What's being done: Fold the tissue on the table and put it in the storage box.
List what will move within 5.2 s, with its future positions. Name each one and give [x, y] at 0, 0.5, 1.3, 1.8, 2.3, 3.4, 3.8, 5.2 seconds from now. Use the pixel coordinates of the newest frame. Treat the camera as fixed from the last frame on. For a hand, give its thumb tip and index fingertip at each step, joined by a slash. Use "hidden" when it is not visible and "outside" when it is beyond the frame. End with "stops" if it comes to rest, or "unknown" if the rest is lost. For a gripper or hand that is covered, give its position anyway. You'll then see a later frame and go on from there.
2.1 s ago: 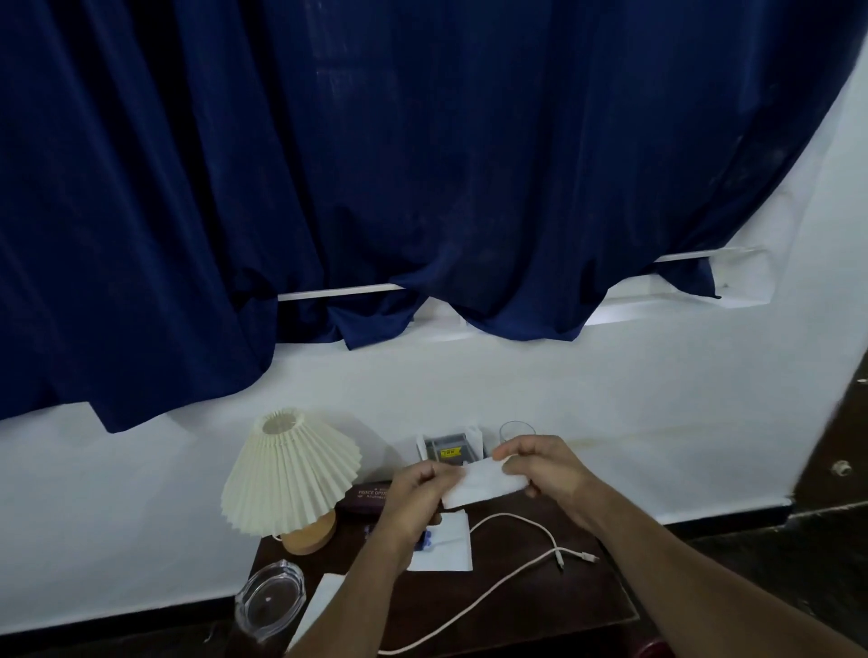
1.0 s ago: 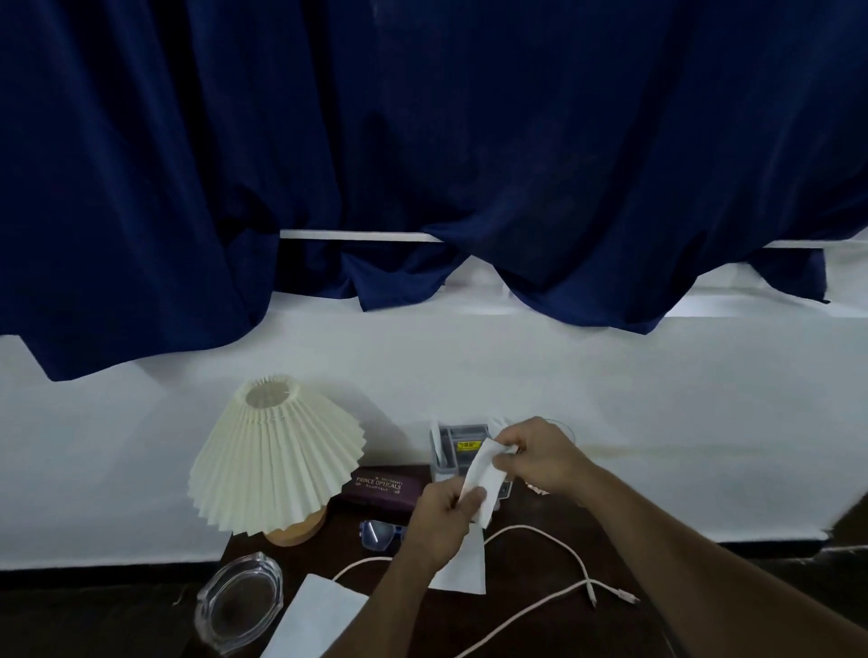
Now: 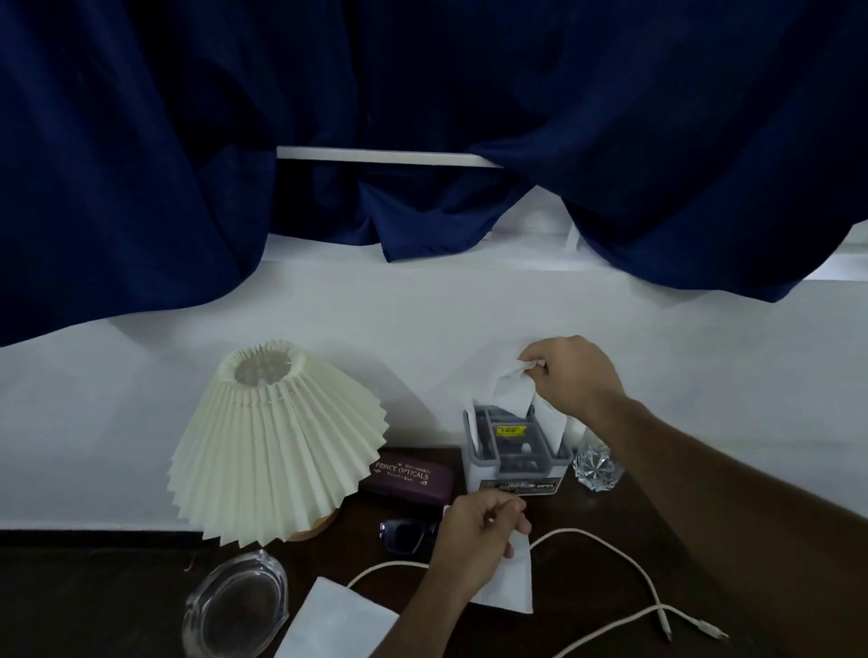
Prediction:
white tissue: [514, 389] [509, 401] [505, 405] [514, 409] [501, 410] stops
white tissue: [509, 577] [509, 577] [509, 577] [509, 577] [509, 577] [491, 559] [539, 526] [637, 556]
left hand: [512, 503]/[526, 509] [518, 521]/[530, 524] [526, 533]/[539, 539] [532, 539]/[545, 545] [526, 537]/[539, 541] [465, 579]/[457, 578] [526, 533]/[523, 555] [605, 544]/[607, 546]
right hand: [536, 365]/[521, 358] [530, 379]/[514, 377] [525, 389]/[512, 386] [536, 388]/[508, 379] [509, 398]/[513, 390] [494, 573]/[521, 559] [558, 537]/[543, 501] [658, 510]/[644, 487]

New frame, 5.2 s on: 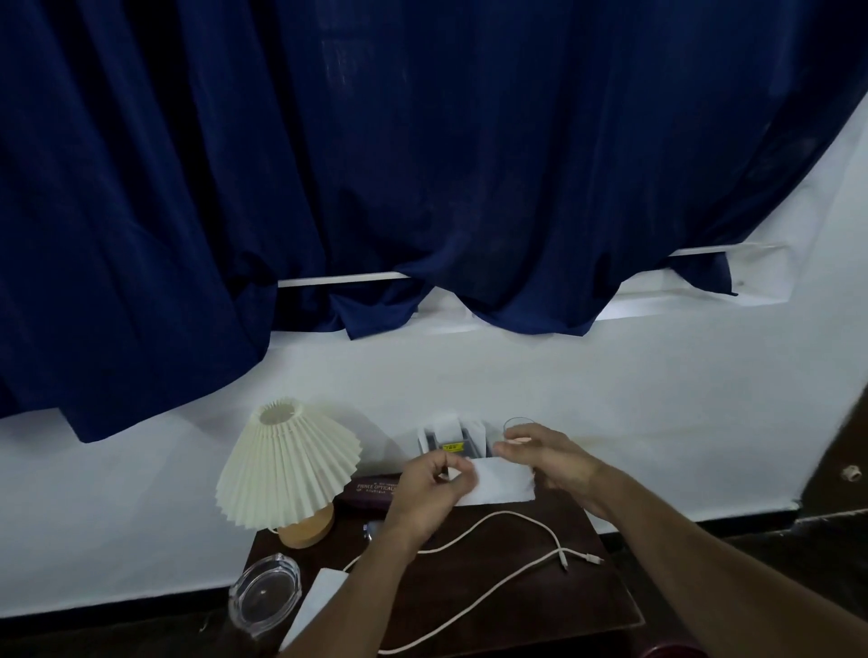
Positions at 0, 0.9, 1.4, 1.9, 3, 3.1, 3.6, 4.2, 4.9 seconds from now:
white tissue: [494, 480] [462, 431] [452, 436] [450, 445] stops
white tissue: [317, 604] [317, 604] [317, 604] [317, 604] [344, 621] [347, 621] [347, 625] [369, 538] [447, 490]
left hand: [475, 475]/[475, 475] [443, 509]/[441, 502] [441, 519]/[441, 511] [440, 525]/[439, 517] [326, 631]/[324, 621] [326, 631]/[326, 620] [330, 634]/[323, 613] [344, 547]/[324, 529] [441, 459]/[437, 439]
right hand: [494, 449]/[499, 446] [478, 403]/[475, 407] [463, 411]/[460, 419] [454, 435]/[456, 432] [343, 611]/[371, 578] [345, 613]/[374, 577] [352, 604]/[375, 594] [362, 518]/[356, 496] [438, 468]/[426, 458]

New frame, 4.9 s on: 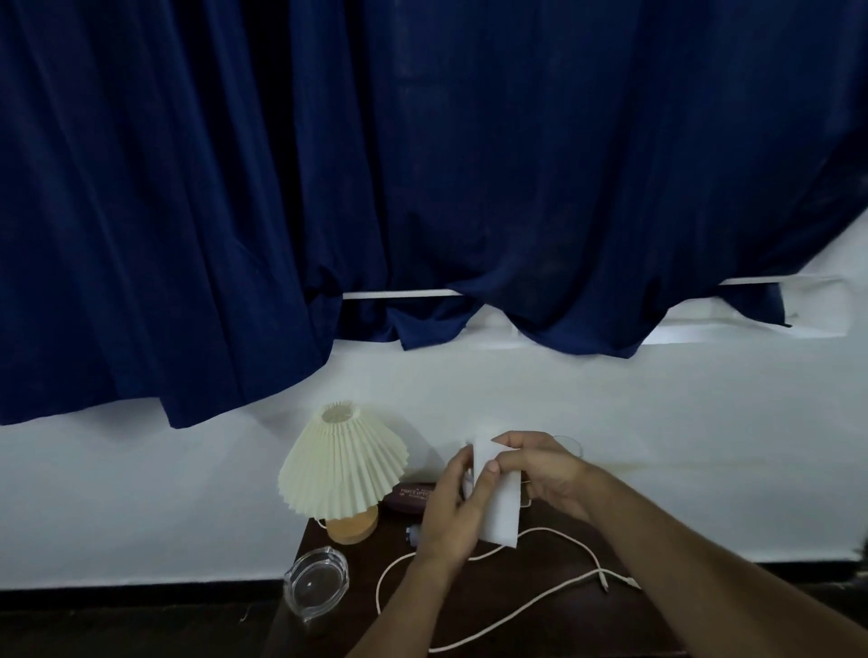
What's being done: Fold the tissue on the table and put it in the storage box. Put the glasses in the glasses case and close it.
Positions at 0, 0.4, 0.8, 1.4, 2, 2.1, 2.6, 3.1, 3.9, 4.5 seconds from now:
white tissue: [498, 494] [499, 500] [500, 505] [512, 487] [497, 465] [497, 468] [497, 474] [496, 460] [498, 472] [498, 472]
left hand: [496, 462]/[491, 444] [495, 477]/[510, 483] [492, 483]/[513, 492] [490, 521]/[501, 533] [472, 541]/[484, 547] [470, 543]/[482, 549] [471, 544]/[480, 546] [468, 538]/[476, 543] [417, 523]/[421, 522] [405, 511]/[413, 513]
right hand: [490, 472]/[479, 462] [492, 460]/[491, 467] [494, 476]/[495, 466] [510, 464]/[519, 467] [493, 447]/[489, 439] [493, 452]/[489, 444] [496, 472]/[497, 464] [503, 446]/[504, 435] [437, 495]/[438, 495] [413, 508]/[414, 485]

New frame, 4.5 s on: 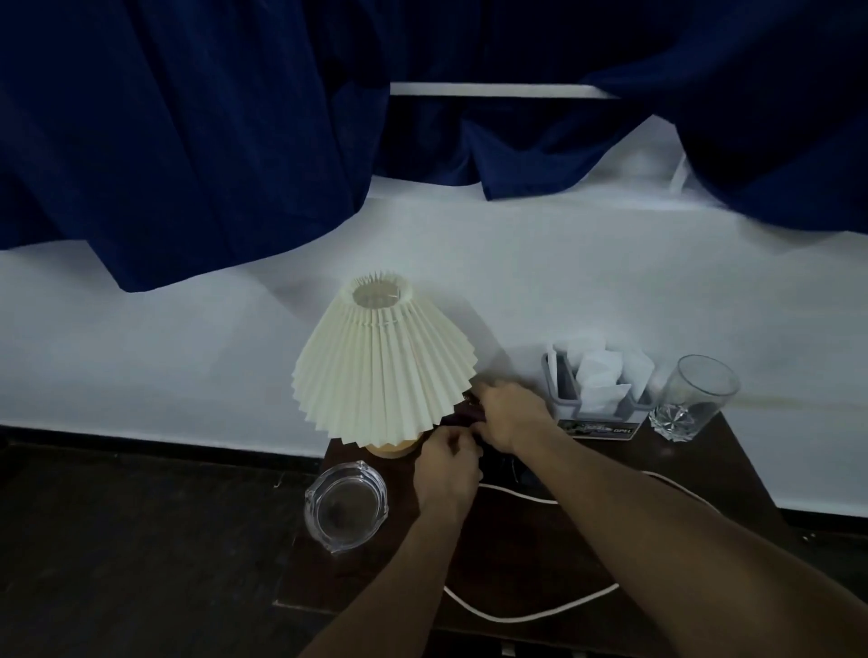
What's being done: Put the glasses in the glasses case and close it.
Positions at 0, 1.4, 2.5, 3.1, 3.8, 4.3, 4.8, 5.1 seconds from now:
blue-framed dark glasses: [502, 468] [502, 468] [502, 468] [504, 449] [658, 439] [814, 561] [798, 572] [774, 553]
maroon glasses case: [465, 411] [603, 415] [482, 515] [481, 513] [596, 456] [658, 424] [669, 434] [653, 421]
left hand: [467, 434]/[478, 437] [556, 428]/[584, 424] [430, 528]/[442, 521] [431, 517]/[434, 510] [556, 470]/[563, 462] [645, 472]/[648, 458] [651, 490]/[675, 478] [632, 478]/[655, 455]
right hand: [474, 425]/[477, 394] [650, 389]/[630, 408] [558, 457]/[548, 458] [514, 451]/[517, 452] [628, 407]/[655, 425] [745, 481]/[774, 487] [721, 507]/[727, 490] [717, 476]/[701, 455]

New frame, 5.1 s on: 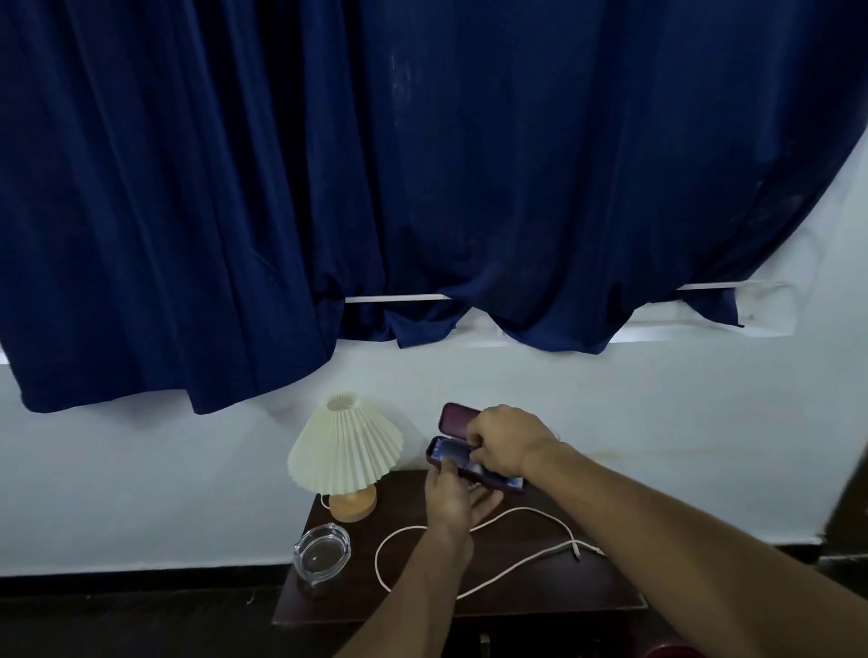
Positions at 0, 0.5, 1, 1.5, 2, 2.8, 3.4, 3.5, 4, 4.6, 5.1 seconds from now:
blue-framed dark glasses: [476, 463] [468, 459] [463, 465] [453, 456] [459, 456] hidden hidden hidden hidden hidden hidden
maroon glasses case: [475, 446] [472, 443] [464, 454] [457, 447] [468, 443] [445, 451] [433, 458] [433, 467] [429, 499] [408, 476] [408, 471]
left hand: [451, 461]/[466, 455] [446, 456]/[456, 452] [439, 461]/[445, 455] [433, 460]/[446, 455] [443, 460]/[457, 454] [423, 456]/[452, 454] [438, 458]/[440, 463] [440, 467]/[443, 474] [412, 508]/[416, 517] [409, 496]/[413, 494] [413, 499]/[421, 493]
right hand: [476, 451]/[474, 447] [491, 407]/[500, 393] [482, 432]/[482, 431] [474, 422]/[476, 418] [476, 449]/[481, 415] [461, 448]/[457, 441] [447, 475]/[446, 452] [449, 485]/[449, 463] [440, 513]/[439, 486] [418, 483]/[414, 463] [420, 483]/[413, 456]

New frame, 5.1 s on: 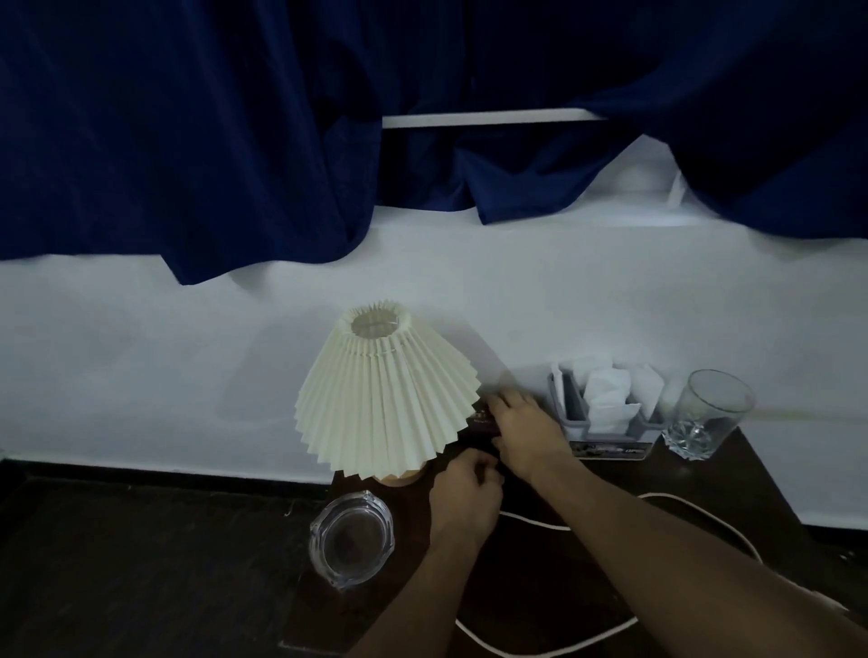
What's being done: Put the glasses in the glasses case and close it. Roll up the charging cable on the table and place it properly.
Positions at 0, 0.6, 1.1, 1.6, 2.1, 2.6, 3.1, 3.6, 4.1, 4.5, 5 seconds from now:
white charging cable: [570, 649] [570, 649] [676, 581] [672, 588] outside hidden hidden hidden hidden hidden hidden
left hand: [491, 472]/[502, 462] [616, 532]/[620, 521] [693, 569]/[694, 557] [801, 453]/[751, 434] outside unknown
right hand: [498, 439]/[486, 397] [704, 505]/[705, 492] [802, 592]/[789, 557] [828, 457]/[814, 457] outside/[794, 226] unknown

